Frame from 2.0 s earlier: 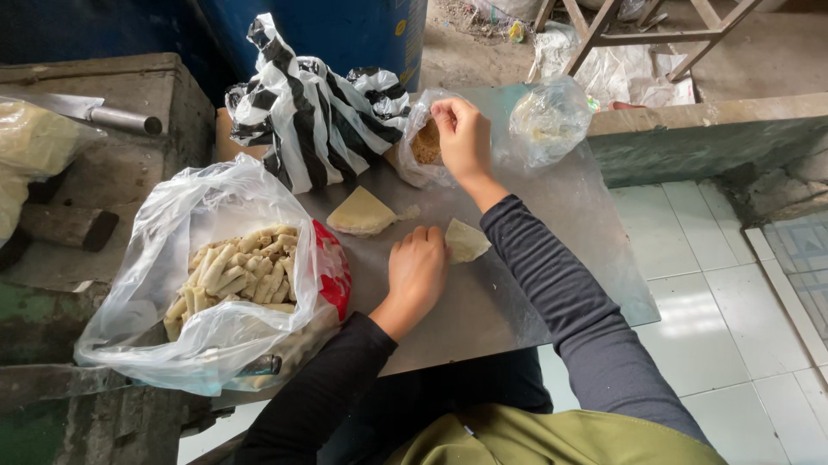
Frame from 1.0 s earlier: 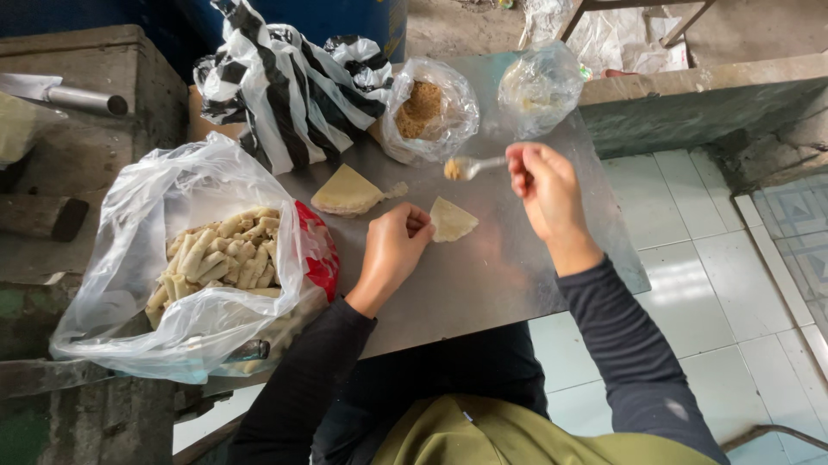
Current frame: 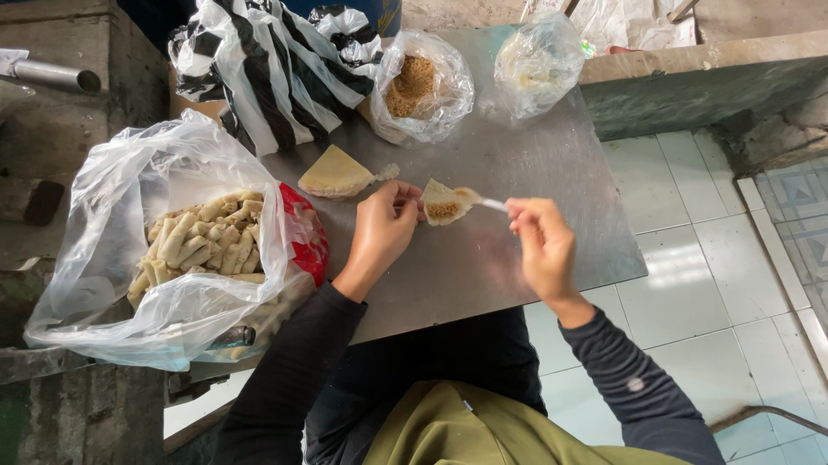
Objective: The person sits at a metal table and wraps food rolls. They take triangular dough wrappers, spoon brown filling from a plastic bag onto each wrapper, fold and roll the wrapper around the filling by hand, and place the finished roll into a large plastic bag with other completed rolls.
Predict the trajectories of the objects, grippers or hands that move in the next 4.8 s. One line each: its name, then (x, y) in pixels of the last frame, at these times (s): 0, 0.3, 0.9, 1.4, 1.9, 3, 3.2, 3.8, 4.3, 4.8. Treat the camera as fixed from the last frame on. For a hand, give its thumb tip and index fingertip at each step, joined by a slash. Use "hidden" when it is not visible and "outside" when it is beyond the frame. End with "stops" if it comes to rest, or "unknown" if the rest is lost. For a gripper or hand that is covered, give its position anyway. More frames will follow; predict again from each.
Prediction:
small clear plastic spoon: (486, 201) (457, 79) hidden hidden hidden hidden hidden hidden hidden hidden
triangular dough wrapper: (442, 204) (446, 203) (443, 201) (440, 201) (435, 194) (437, 192) (437, 187) (441, 172) (144, 199) hidden
left hand: (413, 200)/(417, 195) (428, 211)/(425, 198) (434, 217)/(431, 216) (433, 225)/(431, 220) (427, 215)/(427, 211) (432, 203)/(426, 199) (428, 183)/(417, 181) (443, 174)/(435, 170) (141, 213)/(143, 225) (314, 225)/(320, 186)
right hand: (521, 216)/(512, 205) (489, 88)/(475, 75) (465, 208)/(470, 200) (457, 203)/(461, 196) (450, 216)/(442, 206) (448, 204)/(450, 194) (444, 181)/(451, 172) (468, 120)/(475, 113) (356, 189)/(350, 176) (327, 172)/(323, 163)

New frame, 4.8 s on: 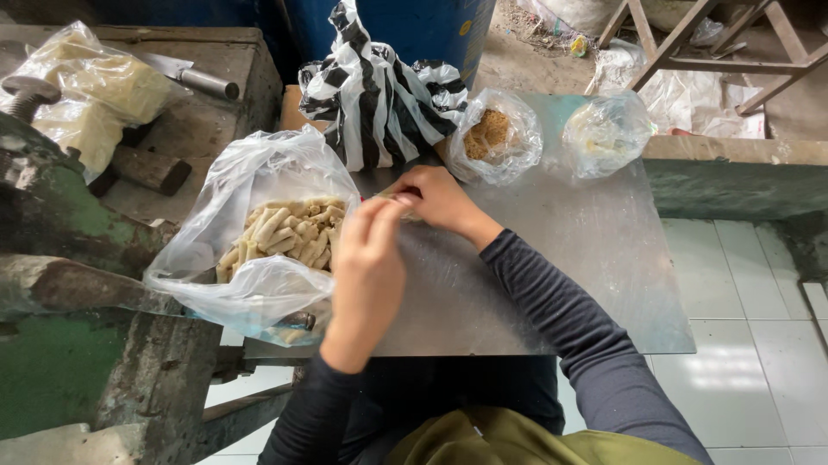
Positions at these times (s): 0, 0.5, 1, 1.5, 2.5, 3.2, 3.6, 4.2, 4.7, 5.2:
triangular dough wrapper: hidden hidden hidden hidden (621, 141) (564, 166) (572, 166) stops
triangular dough wrapper: hidden (441, 173) (519, 181) (513, 190) (505, 204) (505, 201) (508, 203) (509, 213) (499, 211) (502, 217)
left hand: (385, 241)/(400, 207) (438, 196)/(431, 175) (513, 201)/(527, 178) (511, 203)/(518, 191) (482, 200)/(489, 197) (496, 215)/(499, 195) (505, 215)/(506, 199) (513, 211)/(509, 202) (492, 205)/(492, 198) (498, 211)/(496, 204)
right hand: (397, 199)/(395, 190) (452, 172)/(444, 171) (524, 193)/(523, 182) (525, 204)/(518, 197) (614, 150)/(612, 145) (564, 191)/(556, 186) (544, 196)/(558, 182) (539, 187)/(517, 194) (584, 174)/(578, 172) (566, 198)/(558, 192)

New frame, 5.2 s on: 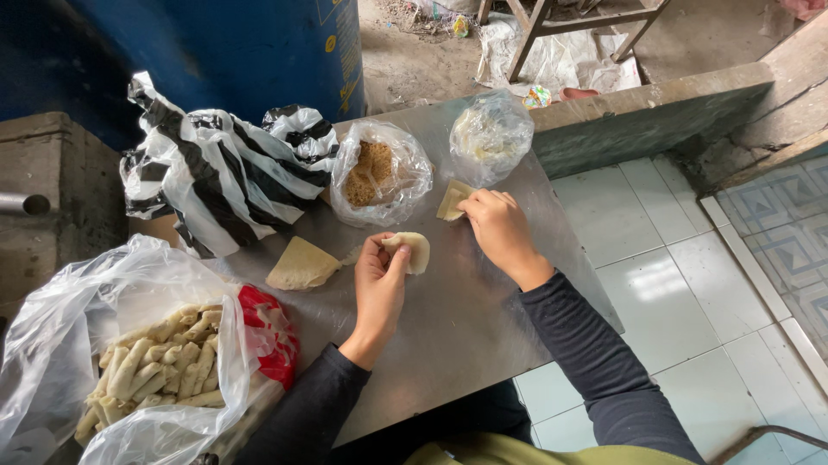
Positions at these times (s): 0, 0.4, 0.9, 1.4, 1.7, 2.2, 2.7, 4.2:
torn dough wrapper piece: (455, 200) (482, 195) (408, 251) (316, 221) stops
triangular dough wrapper: (410, 251) (414, 250) (443, 276) (418, 241) (456, 255) (443, 266) (452, 203) (462, 204)
left hand: (404, 246)/(400, 238) (408, 246)/(405, 238) (435, 263)/(434, 252) (382, 243)/(413, 225) (402, 254)/(453, 235) (399, 245)/(427, 242) (312, 248)/(294, 238) (276, 245)/(277, 237)
right hand: (469, 213)/(459, 209) (495, 184)/(485, 183) (413, 251)/(414, 243) (415, 270)/(422, 223) (454, 258)/(450, 233) (458, 269)/(442, 256) (468, 208)/(460, 202) (301, 265)/(302, 253)

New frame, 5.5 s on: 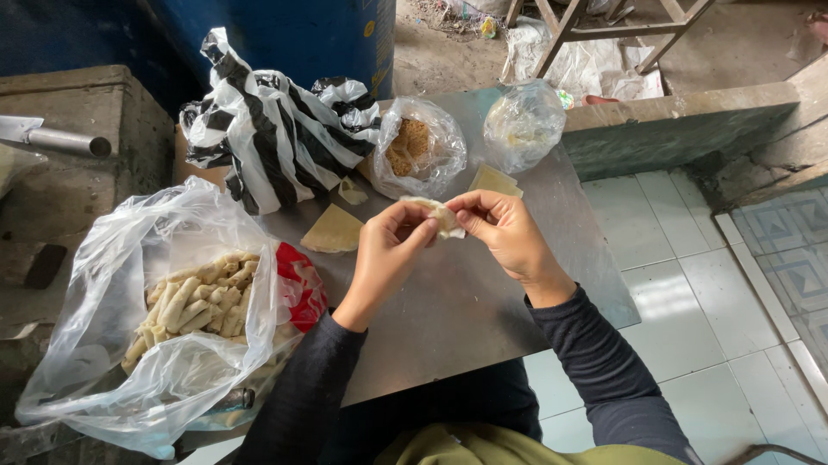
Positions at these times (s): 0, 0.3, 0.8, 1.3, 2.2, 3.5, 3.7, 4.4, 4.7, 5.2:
triangular dough wrapper: (444, 222) (454, 233) (456, 226) (489, 227) (434, 243) (432, 241) (431, 241) (442, 246) stops
triangular dough wrapper: (427, 212) (444, 219) (445, 225) (429, 223) (404, 190) (387, 195) (392, 191) (474, 222) (509, 241) (507, 203)
left hand: (433, 222)/(434, 219) (446, 233)/(443, 228) (430, 227)/(428, 227) (402, 218)/(416, 215) (416, 205)/(413, 199) (369, 190)/(365, 190) (371, 193)/(365, 186) (473, 257)/(451, 216) (502, 245)/(497, 240) (494, 202)/(485, 203)
right hand: (458, 215)/(447, 208) (466, 215)/(452, 210) (472, 229)/(459, 215) (509, 213)/(499, 210) (446, 227)/(443, 212) (449, 255)/(438, 247) (447, 261)/(438, 253) (489, 227)/(483, 219) (516, 241)/(507, 235) (515, 200)/(509, 184)

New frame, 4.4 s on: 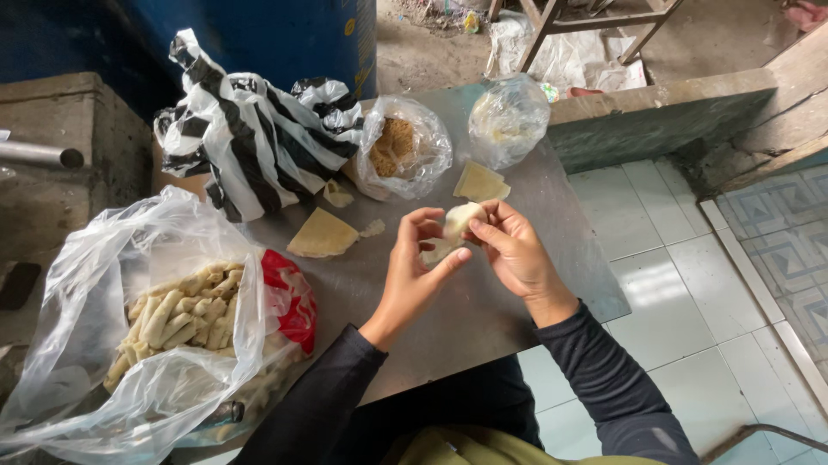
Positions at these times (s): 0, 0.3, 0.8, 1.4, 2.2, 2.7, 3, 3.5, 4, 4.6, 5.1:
triangular dough wrapper: (462, 220) (496, 236) (490, 199) (477, 185) (485, 185) stops
left hand: (463, 254)/(438, 214) (491, 241)/(486, 236) (481, 198)/(473, 200) (471, 199)/(462, 206) (492, 140)/(456, 119) (495, 145)/(507, 125) (495, 143)/(504, 124) (496, 143)/(503, 124) (488, 151)/(478, 154) (465, 219)/(469, 189) (465, 218)/(469, 186)
right hand: (477, 223)/(471, 216) (505, 237)/(495, 231) (502, 195)/(495, 179) (483, 178)/(490, 165) (520, 146)/(504, 131) (536, 144)/(506, 120) (529, 140)/(501, 118) (533, 141)/(507, 120) (540, 178)/(519, 149) (512, 183)/(480, 172) (512, 176)/(475, 176)

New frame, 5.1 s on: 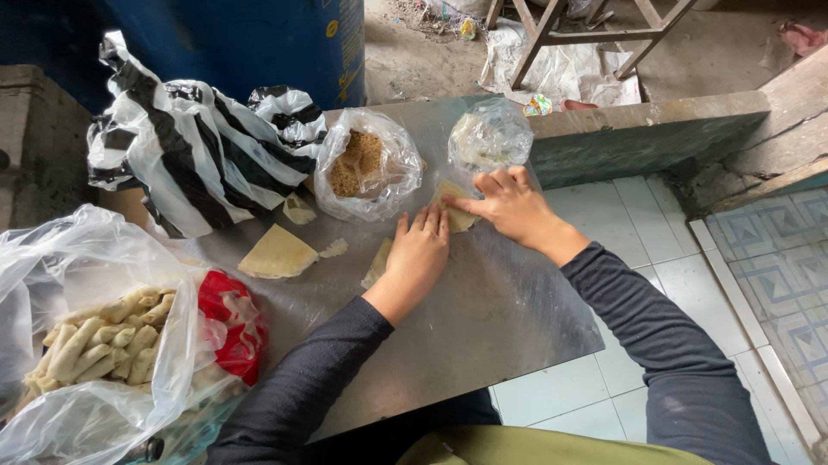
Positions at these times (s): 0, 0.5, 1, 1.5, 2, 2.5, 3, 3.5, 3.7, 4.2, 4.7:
small clear plastic spoon: hidden hidden hidden hidden hidden hidden (352, 141) (395, 143) (408, 172) (417, 259) (428, 268)
left hand: (434, 242)/(440, 208) (433, 243)/(441, 208) (371, 298)/(381, 261) (377, 301)/(381, 267) (375, 302)/(379, 266) (372, 282)/(351, 275) (375, 277)/(364, 277) (371, 279)/(362, 251) (370, 280)/(356, 250) (367, 277)/(355, 248) (358, 277)/(359, 249)
right hand: (484, 201)/(445, 198) (472, 181)/(443, 170) (451, 261)/(397, 240) (423, 250)/(388, 235) (419, 261)/(386, 241) (360, 203)/(360, 175) (357, 137)/(358, 131) (416, 132)/(405, 134) (455, 161)/(444, 161) (449, 255)/(440, 250) (463, 278)/(454, 272)

